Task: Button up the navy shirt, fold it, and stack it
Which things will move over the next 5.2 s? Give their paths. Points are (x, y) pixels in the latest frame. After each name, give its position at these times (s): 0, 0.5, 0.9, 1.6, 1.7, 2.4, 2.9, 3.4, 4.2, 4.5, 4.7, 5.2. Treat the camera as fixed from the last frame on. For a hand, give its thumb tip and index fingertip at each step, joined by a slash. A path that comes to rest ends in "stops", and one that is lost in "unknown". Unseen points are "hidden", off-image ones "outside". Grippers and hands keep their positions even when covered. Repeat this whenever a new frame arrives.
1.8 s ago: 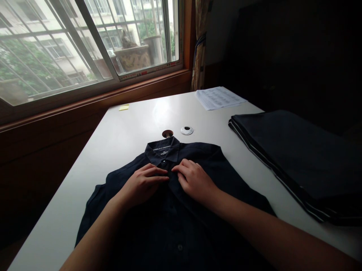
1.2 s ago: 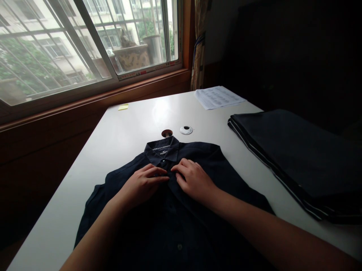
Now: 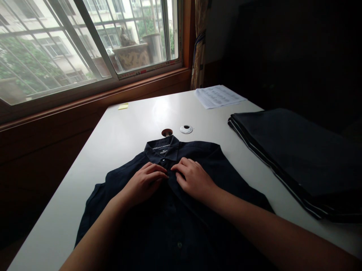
navy button-up shirt: (173, 212) (173, 212) (173, 212) (173, 212) (173, 212) (174, 213) (173, 214) (173, 212) (176, 215) (176, 218) stops
left hand: (161, 179)/(169, 180) (161, 179)/(170, 179) (161, 180)/(171, 178) (162, 183)/(171, 182) (161, 182)/(171, 181) (162, 181)/(170, 179) (159, 176)/(165, 170) (155, 170)/(164, 165) (156, 175)/(160, 170) (168, 189)/(170, 185) (167, 190)/(169, 187) (167, 191)/(169, 191)
right hand: (178, 173)/(173, 172) (177, 174)/(173, 171) (177, 174)/(172, 171) (177, 174)/(173, 171) (177, 174)/(173, 172) (177, 173)/(172, 170) (179, 167)/(174, 166) (178, 163)/(172, 162) (178, 166)/(177, 165) (182, 183)/(180, 181) (183, 178)/(180, 179) (178, 181)/(175, 181)

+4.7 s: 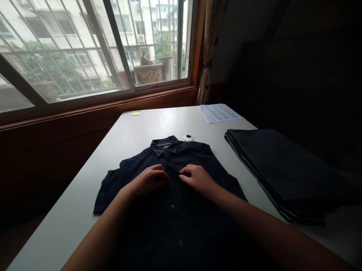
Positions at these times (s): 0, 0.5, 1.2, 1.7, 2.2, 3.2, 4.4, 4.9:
right hand: (181, 176)/(179, 176) (177, 177)/(174, 177) (176, 178)/(173, 178) (175, 178)/(173, 179) (177, 180)/(172, 179) (177, 180)/(172, 180) (181, 185)/(175, 187) (177, 181)/(174, 180)

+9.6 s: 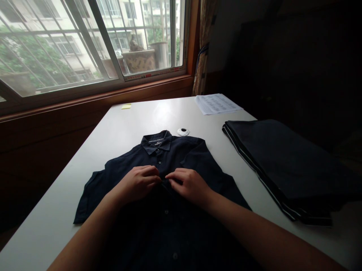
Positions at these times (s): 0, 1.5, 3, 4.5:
left hand: (157, 181)/(161, 183) (160, 185)/(163, 183) (157, 180)/(163, 179) (151, 163)/(152, 154)
right hand: (170, 181)/(165, 180) (165, 201)/(164, 179) (170, 185)/(164, 179) (166, 175)/(166, 161)

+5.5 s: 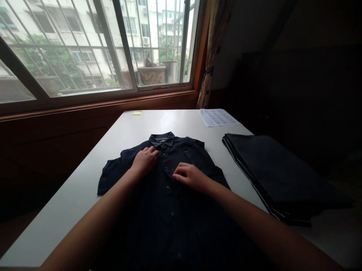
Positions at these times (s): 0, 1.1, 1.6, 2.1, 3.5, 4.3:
left hand: (157, 157)/(160, 155) (164, 180)/(164, 182) (167, 186)/(170, 185) (168, 185)/(168, 187) (167, 184)/(168, 186) (166, 189)/(165, 190)
right hand: (174, 176)/(174, 177) (172, 190)/(172, 193) (175, 187)/(175, 190) (178, 186)/(178, 189) (176, 188)/(171, 188) (176, 186)/(173, 188)

